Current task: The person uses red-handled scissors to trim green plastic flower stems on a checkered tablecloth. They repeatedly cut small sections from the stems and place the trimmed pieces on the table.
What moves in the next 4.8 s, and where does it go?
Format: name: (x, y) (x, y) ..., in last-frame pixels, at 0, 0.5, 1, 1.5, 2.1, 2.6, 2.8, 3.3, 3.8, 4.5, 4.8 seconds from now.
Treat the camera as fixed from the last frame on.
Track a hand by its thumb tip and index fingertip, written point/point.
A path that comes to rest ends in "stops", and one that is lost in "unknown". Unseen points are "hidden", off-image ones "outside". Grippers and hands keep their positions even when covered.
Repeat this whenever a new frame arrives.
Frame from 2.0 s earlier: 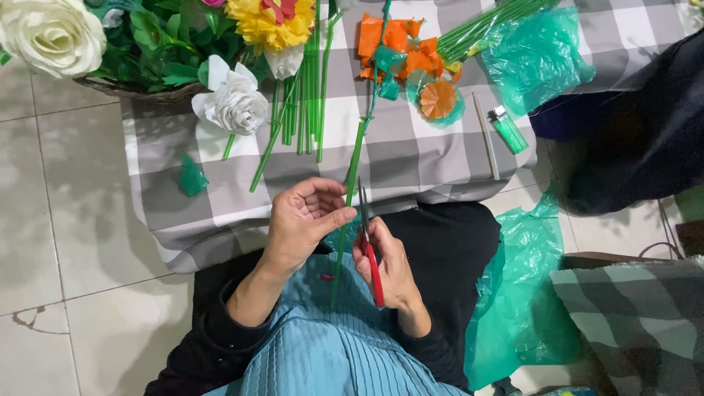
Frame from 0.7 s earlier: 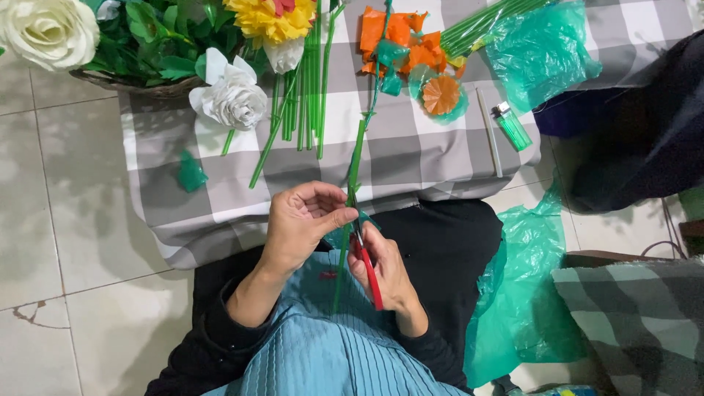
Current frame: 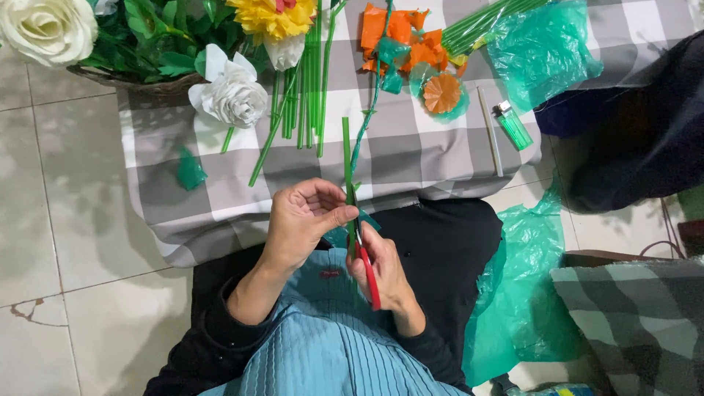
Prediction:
left hand: (361, 209)/(346, 197) (363, 209)/(350, 201) (360, 214)/(346, 198) (362, 210)/(350, 199) (368, 208)/(352, 200) (371, 226)/(357, 209) (334, 185)/(332, 170) (346, 166)/(341, 169) (347, 168)/(340, 172) (345, 166)/(340, 169) (343, 164)/(340, 166)
right hand: (354, 261)/(347, 254) (356, 261)/(344, 260) (354, 259)/(348, 254) (356, 255)/(341, 248) (354, 258)/(342, 257) (359, 260)/(348, 258) (353, 269)/(351, 264) (349, 272)/(350, 269) (349, 272)/(361, 268) (348, 272)/(355, 273) (345, 273)/(347, 272)

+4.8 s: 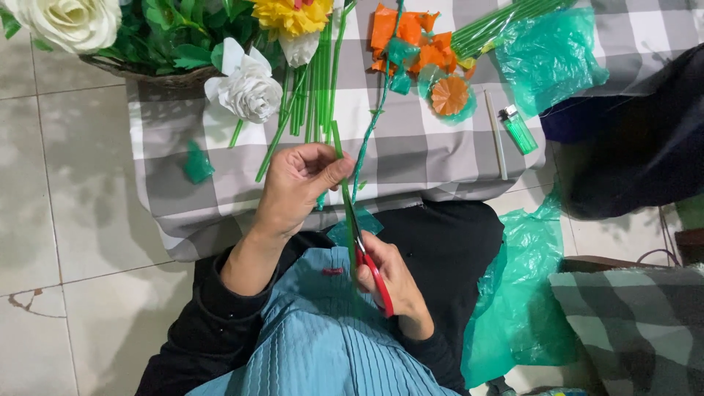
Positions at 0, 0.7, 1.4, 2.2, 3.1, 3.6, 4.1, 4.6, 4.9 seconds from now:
red-handled scissors: (363, 253) (406, 117) (398, 119) stops
green plastic straw stem: (349, 220) (356, 207) (371, 191) (379, 175) (366, 190) (357, 191) (358, 194) (346, 204) (342, 212)
left hand: (353, 161)/(349, 162) (356, 133)/(359, 135) (379, 117)/(374, 118) (399, 195)/(386, 140) (367, 192)/(373, 172) (366, 193)/(364, 170) (367, 195)/(364, 173) (360, 191)/(359, 171) (360, 201)/(361, 185)
right hand: (351, 269)/(352, 268) (392, 134)/(423, 119) (389, 138)/(388, 127) (378, 172)/(381, 169) (375, 187)/(369, 191) (373, 175)/(374, 181) (383, 164)/(380, 164) (370, 177)/(368, 178) (371, 183)/(369, 189)

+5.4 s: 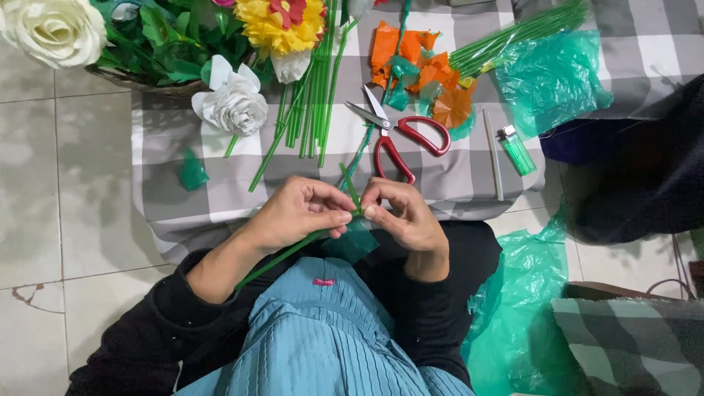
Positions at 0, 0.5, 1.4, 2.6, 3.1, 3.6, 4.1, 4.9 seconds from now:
green plastic straw stem: (319, 233) (293, 235) (345, 124) (347, 175) (344, 157) (347, 137) (366, 149) (343, 156)
left hand: (352, 220)/(355, 209) (331, 211)/(334, 198) (335, 185)/(329, 151) (360, 190)/(363, 187) (361, 190)/(364, 183) (361, 184)/(358, 180) (368, 188)/(364, 175) (346, 202)/(348, 197)
right hand: (363, 208)/(358, 215) (359, 203)/(351, 197) (339, 209)/(340, 207) (354, 205)/(345, 198) (369, 196)/(359, 194) (380, 199)/(367, 191) (361, 206)/(362, 204) (408, 161)/(422, 145)

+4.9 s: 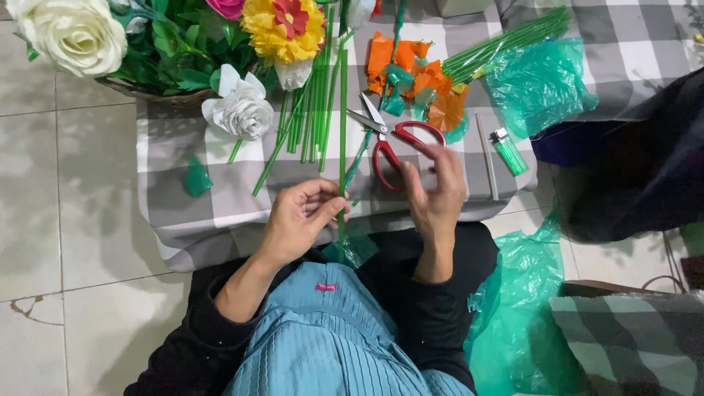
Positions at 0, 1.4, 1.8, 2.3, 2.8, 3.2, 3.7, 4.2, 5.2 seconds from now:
red-handled scissors: (392, 139) (401, 199) (440, 212) (431, 271) (481, 212) (425, 212) (398, 213) (389, 209) (363, 241)
green plastic straw stem: (342, 156) (394, 187) (404, 204) (406, 244) (361, 197) (365, 219) (362, 212) (357, 202) (352, 187)
left hand: (346, 200)/(348, 196) (349, 209)/(355, 200) (351, 208)/(356, 204) (355, 210)/(365, 211) (331, 188)/(339, 189) (352, 205)/(353, 206) (357, 202)/(355, 204) (366, 213)/(361, 201) (350, 202)/(347, 190)
right hand: (405, 160)/(418, 144) (366, 205)/(401, 188) (395, 202)/(433, 193) (393, 239)/(443, 246) (451, 191)/(481, 197) (399, 237)/(410, 198) (365, 232)/(384, 208) (355, 219)/(380, 202) (353, 252)/(365, 238)

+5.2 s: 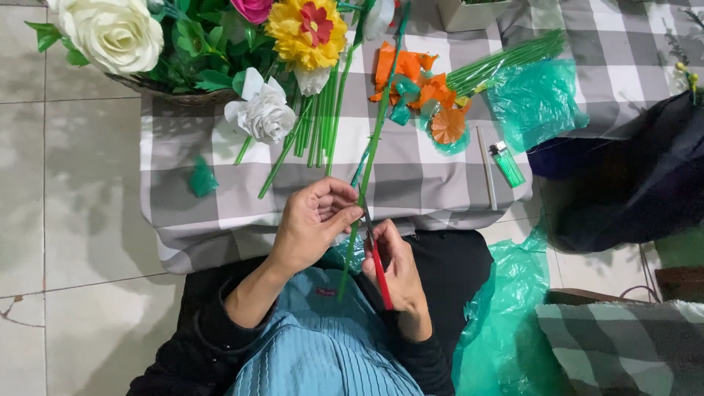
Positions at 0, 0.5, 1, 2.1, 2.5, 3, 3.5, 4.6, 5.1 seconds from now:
red-handled scissors: (373, 249) (371, 246) (369, 245) (368, 253) (370, 251) (370, 251) (369, 251) (414, 212) (401, 134)
green plastic straw stem: (363, 195) (364, 188) (365, 187) (351, 196) (353, 197) (353, 196) (352, 196) (339, 189) (340, 187)
left hand: (361, 209)/(357, 197) (363, 208)/(358, 203) (362, 208)/(356, 203) (363, 173)/(357, 162) (361, 167)/(356, 168) (364, 166)/(359, 167) (361, 166)/(358, 166) (343, 204)/(335, 177) (343, 212)/(336, 186)
right hand: (361, 259)/(370, 245) (358, 257)/(365, 247) (358, 257)/(365, 250) (354, 264)/(368, 260) (359, 262)/(367, 258) (360, 262)/(368, 260) (359, 263)/(370, 262) (400, 207)/(423, 198) (394, 154)/(419, 133)

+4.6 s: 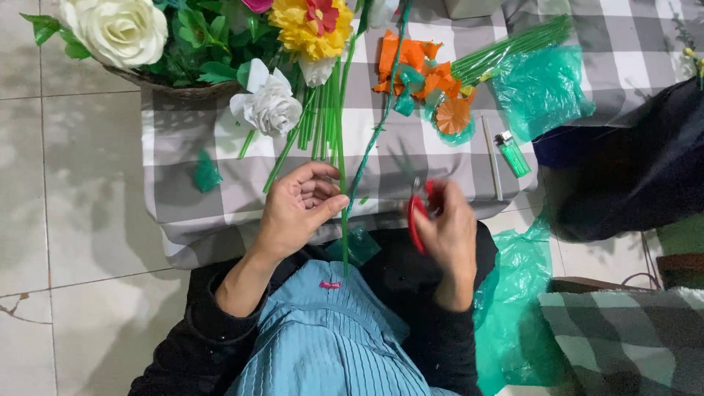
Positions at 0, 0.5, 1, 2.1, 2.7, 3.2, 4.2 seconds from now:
red-handled scissors: (418, 207) (404, 128) stops
green plastic straw stem: (343, 185) (344, 183) (353, 184) (357, 208) (354, 208) (355, 225) (402, 210)
left hand: (347, 200)/(339, 173) (348, 208)/(341, 182) (354, 209)/(349, 186) (358, 214)/(353, 192) (353, 187)/(349, 199) (356, 197)/(351, 207) (366, 212)/(375, 207)
right hand: (405, 202)/(426, 193) (397, 149)/(422, 126) (350, 204)/(361, 186) (361, 199)/(362, 188) (361, 204)/(358, 201) (356, 209)/(355, 211) (372, 209)/(372, 216)

